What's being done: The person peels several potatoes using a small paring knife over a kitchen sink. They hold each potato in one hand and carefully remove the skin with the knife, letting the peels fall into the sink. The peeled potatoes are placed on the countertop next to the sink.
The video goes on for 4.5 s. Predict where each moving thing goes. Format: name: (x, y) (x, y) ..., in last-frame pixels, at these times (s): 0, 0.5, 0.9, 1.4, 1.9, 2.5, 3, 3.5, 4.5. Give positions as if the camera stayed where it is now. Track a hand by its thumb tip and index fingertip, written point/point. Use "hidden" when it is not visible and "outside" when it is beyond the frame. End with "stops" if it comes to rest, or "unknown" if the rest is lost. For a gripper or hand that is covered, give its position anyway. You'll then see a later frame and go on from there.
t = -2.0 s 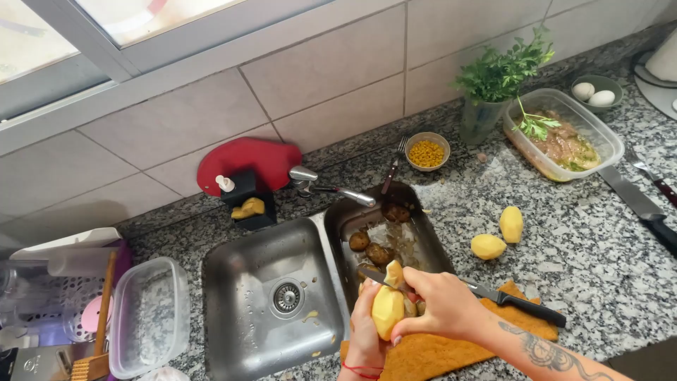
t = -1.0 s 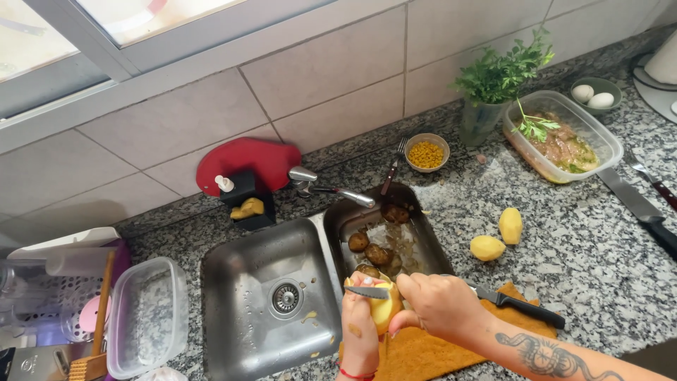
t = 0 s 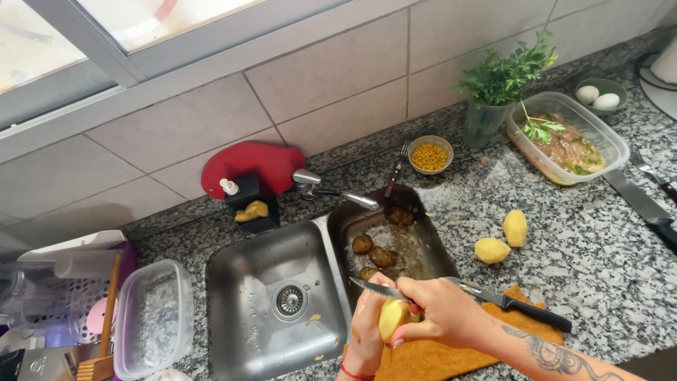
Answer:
small paring knife: (383, 290) (367, 300) (410, 289) (455, 278) (430, 247) (406, 260) (479, 275) (481, 272) (396, 276)
oval yellow potato: (394, 317) (382, 298) (394, 282) (451, 253) (485, 194) stops
smooth oval potato: (410, 310) (410, 310) (410, 310) (410, 310) (410, 310) hidden hidden (397, 272) (403, 296)
left hand: (389, 296)/(405, 312) (360, 282)/(376, 284) (377, 273)/(386, 264) (389, 264)/(393, 261) outside (400, 275)/(394, 271) (410, 307)/(414, 306) (406, 277)/(400, 261) (398, 304)/(404, 275)
right hand: (386, 341)/(415, 308) (388, 304)/(404, 306) (395, 271)/(390, 276) (447, 250)/(454, 252) (435, 263)/(440, 242) (397, 285)/(384, 276) (470, 273)/(456, 275) (481, 284)/(474, 289) (406, 301)/(421, 303)

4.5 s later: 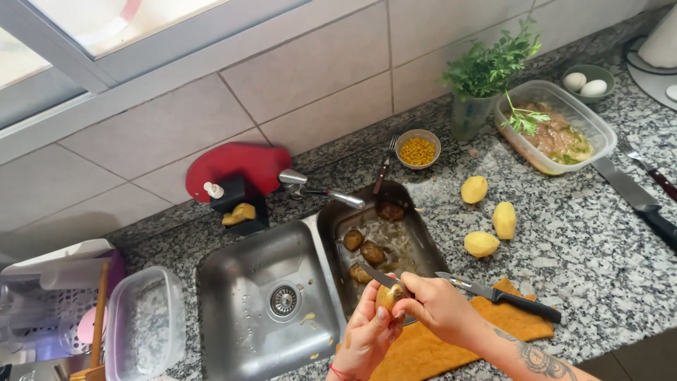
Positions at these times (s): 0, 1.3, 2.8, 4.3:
left hand: (384, 308)/(391, 276) (376, 300)/(384, 272) (368, 306)/(368, 274) (375, 296)/(386, 272)
right hand: (393, 303)/(409, 304) (388, 336)/(415, 298) (389, 322)/(417, 285) (387, 332)/(420, 293)

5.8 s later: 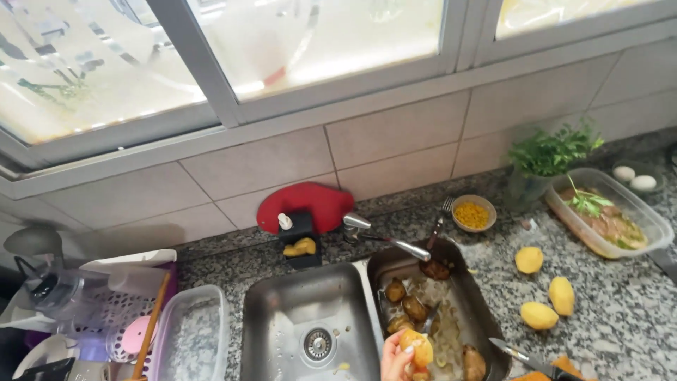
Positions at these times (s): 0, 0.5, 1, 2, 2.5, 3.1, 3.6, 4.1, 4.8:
small paring knife: (431, 320) (436, 330) (442, 336) (460, 338) (449, 327) (443, 347) (455, 332) (444, 339) (456, 329)
smooth oval potato: (417, 348) (419, 361) (423, 365) (465, 367) (464, 358) (467, 360) (480, 367) (468, 349) (463, 358)
left hand: (410, 350)/(406, 334) (413, 359)/(411, 341) (416, 361)/(413, 339) (476, 372)/(465, 350) (475, 360)/(466, 353) (475, 366)/(463, 333) outside/(470, 334) (466, 364)/(458, 323) outside/(445, 328)

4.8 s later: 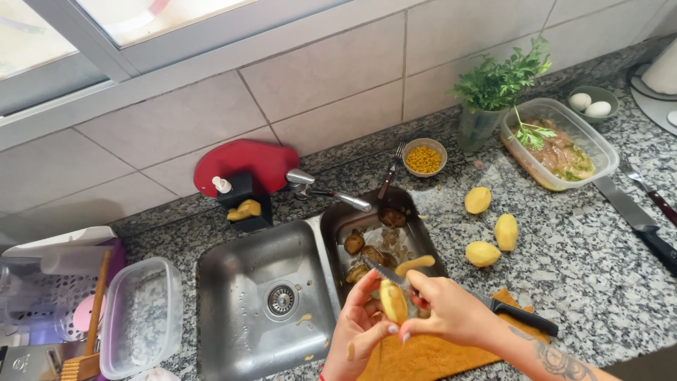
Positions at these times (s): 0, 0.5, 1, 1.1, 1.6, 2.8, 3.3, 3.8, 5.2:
small paring knife: (388, 274) (384, 283) (375, 293) (372, 303) (386, 277) (392, 277) (385, 274) (380, 280) (386, 278)
left hand: (397, 325)/(379, 274) (398, 334)/(396, 289) (394, 312)/(383, 277) (392, 311)/(379, 276) (397, 332)/(387, 285) (389, 336)/(385, 282) (401, 328)/(384, 282) (401, 317)/(379, 278) (383, 303)/(395, 285)
right hand: (394, 333)/(410, 294) (392, 349)/(419, 307) (396, 321)/(417, 304) (397, 316)/(414, 309) (392, 349)/(423, 302) (398, 344)/(425, 301) (393, 340)/(422, 300) (393, 318)/(418, 301) (394, 326)/(424, 292)

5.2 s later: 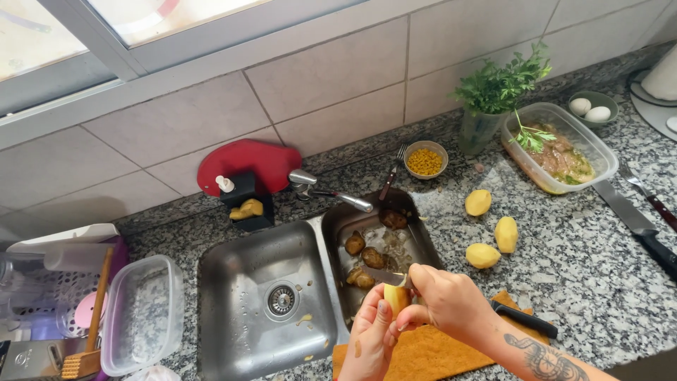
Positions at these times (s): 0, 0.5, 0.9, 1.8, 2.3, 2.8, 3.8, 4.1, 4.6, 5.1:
small paring knife: (387, 277) (374, 291) (371, 302) (378, 285) (376, 293) (368, 309) (376, 292) (373, 300) (361, 321) (387, 271)
smooth oval potato: (397, 300) (392, 299) (391, 303) (386, 315) (388, 324) (384, 317) (392, 326) (386, 320) (371, 304) (375, 299)
left hand: (384, 302)/(397, 285) (378, 298)/(387, 270) (377, 296)/(391, 278) (366, 289)/(389, 300) (377, 299)/(395, 303) (369, 291)/(386, 302) (381, 302)/(394, 304) (375, 299)/(385, 301) (350, 296)/(365, 287) (351, 286)/(372, 285)
right hand: (395, 324)/(425, 292) (392, 338)/(418, 301) (392, 343)/(419, 305) (393, 342)/(406, 309) (385, 361)/(415, 311) (383, 351)/(409, 312) (386, 361)/(411, 312) (384, 350)/(412, 312) (379, 333)/(403, 321) (381, 320)/(392, 290)

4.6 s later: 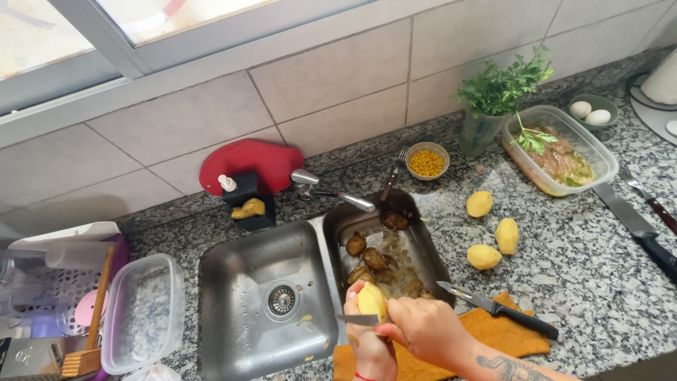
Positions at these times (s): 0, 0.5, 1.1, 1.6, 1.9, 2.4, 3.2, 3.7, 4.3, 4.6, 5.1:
small paring knife: (362, 320) (388, 270) (444, 218) (464, 226) (414, 259) (395, 272) (405, 264) (412, 259) (403, 276) (395, 263) (386, 279)
smooth oval potato: (371, 304) (375, 299) (453, 231) (459, 230) stops
knobbly brown potato: hidden hidden hidden (385, 286) (380, 276) (386, 280) (407, 291) (412, 290) (411, 289) (410, 292) (397, 283)
left hand: (351, 295)/(366, 286) (352, 286)/(372, 285) (387, 303)/(385, 300) (386, 290)/(385, 277) (383, 281)/(377, 259) (365, 276)/(385, 259) (395, 297)/(393, 265) (414, 311)/(391, 282) (404, 320)/(391, 295) (403, 326)/(391, 263) (411, 310)/(375, 259)
right hand: (379, 332)/(403, 321) (382, 319)/(393, 290) (452, 237)/(458, 220) (464, 245)/(472, 245) (419, 280)/(433, 288) (392, 319)/(422, 295) (406, 318)/(437, 301) (404, 320)/(440, 291) (422, 308)/(423, 310) (403, 346)/(432, 308) (411, 312)/(420, 304)

